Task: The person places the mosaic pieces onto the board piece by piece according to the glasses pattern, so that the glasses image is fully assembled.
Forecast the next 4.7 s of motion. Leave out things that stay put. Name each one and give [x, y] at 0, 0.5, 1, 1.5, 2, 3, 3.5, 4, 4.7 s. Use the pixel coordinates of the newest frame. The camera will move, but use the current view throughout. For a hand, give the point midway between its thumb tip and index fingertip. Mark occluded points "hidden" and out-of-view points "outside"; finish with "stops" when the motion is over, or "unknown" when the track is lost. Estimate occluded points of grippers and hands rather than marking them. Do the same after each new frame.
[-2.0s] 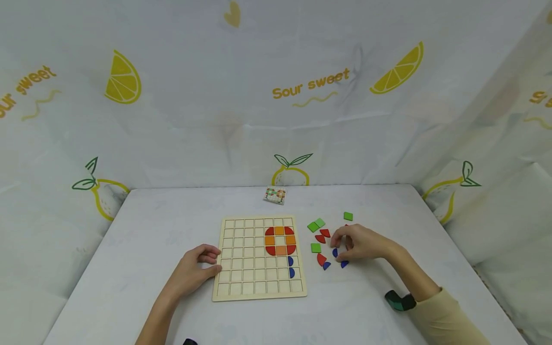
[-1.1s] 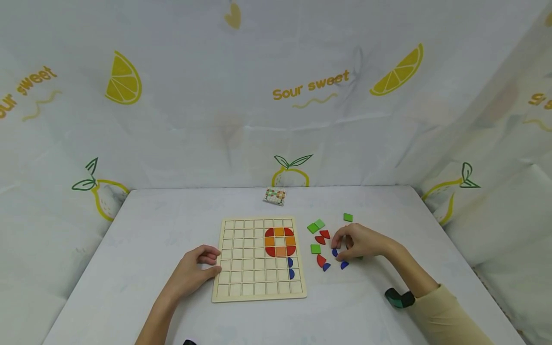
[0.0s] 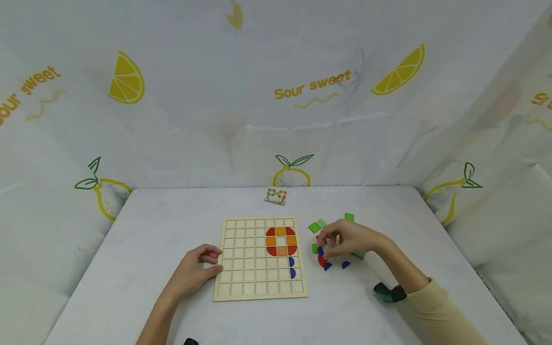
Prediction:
blue semicircle tile: [321, 251] [299, 253] [287, 271] [286, 286] stops
right hand: [329, 255] [307, 258] [293, 273] [291, 287] [292, 289] [293, 287] [307, 260] [323, 234] [326, 226]

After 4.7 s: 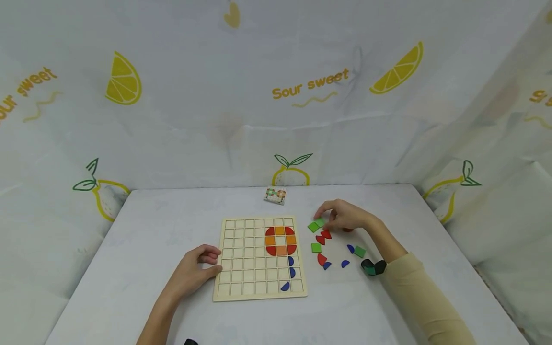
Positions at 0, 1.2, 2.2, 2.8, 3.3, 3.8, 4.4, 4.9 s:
pale green square tile: [320, 222] [307, 222] [264, 234] [260, 242] stops
right hand: [325, 226] [313, 225] [270, 238] [265, 245] [264, 245] [272, 235] [305, 227] [318, 229]

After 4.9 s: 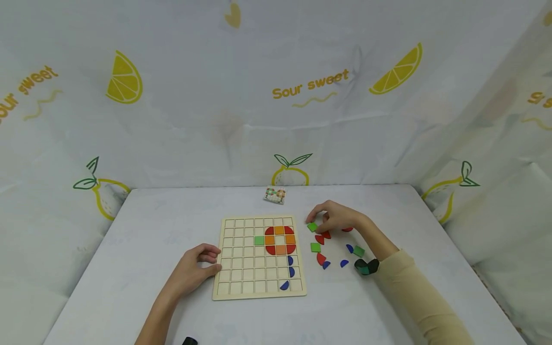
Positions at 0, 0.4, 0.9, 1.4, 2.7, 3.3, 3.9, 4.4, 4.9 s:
green square tile: [312, 227] [312, 227] [307, 223] [281, 226] [249, 239] stops
right hand: [318, 229] [318, 229] [312, 226] [287, 229] [255, 242] [257, 245] [263, 233] [297, 213] [330, 208]

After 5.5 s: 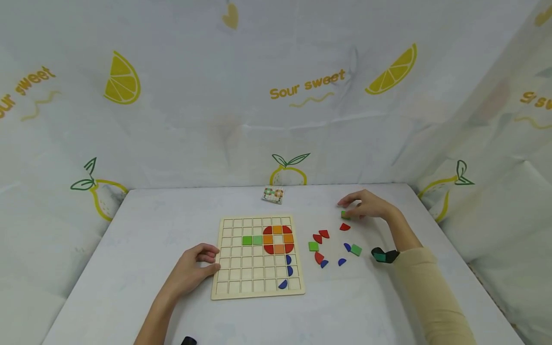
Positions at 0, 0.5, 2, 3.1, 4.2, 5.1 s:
red quarter-circle tile: [345, 227] [345, 227] [345, 228] [313, 217] [253, 229] [247, 231]
right hand: [348, 212] [351, 218] [352, 231] [318, 220] [257, 233] [252, 231]

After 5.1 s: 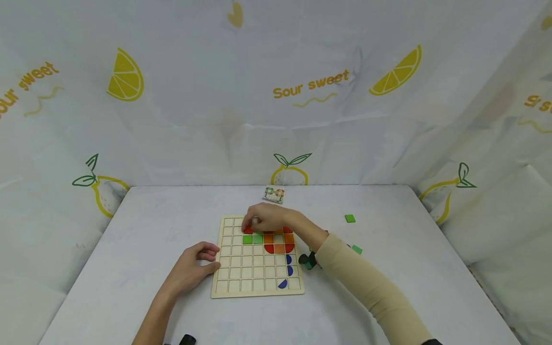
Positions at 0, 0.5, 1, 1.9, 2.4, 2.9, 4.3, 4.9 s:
green square tile: [350, 218] [350, 218] [350, 218] [350, 218] [350, 218] [350, 218] [303, 211] [264, 213]
right hand: [252, 231] [253, 228] [267, 220] [327, 209] [352, 214] [355, 220] [308, 214] [268, 217]

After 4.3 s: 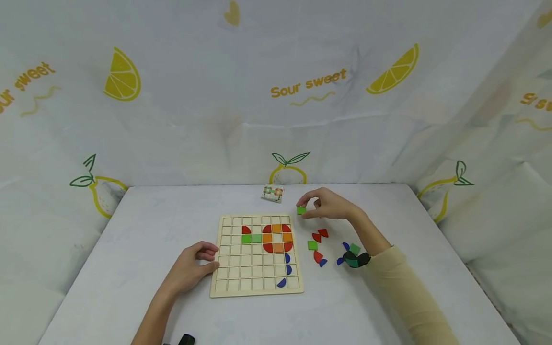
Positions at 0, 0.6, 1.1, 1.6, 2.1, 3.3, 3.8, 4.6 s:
green square tile: [301, 210] [262, 212] [243, 222] [238, 229] stops
right hand: [306, 213] [267, 216] [247, 226] [242, 234] [242, 233] [251, 230] [273, 218] [310, 230]

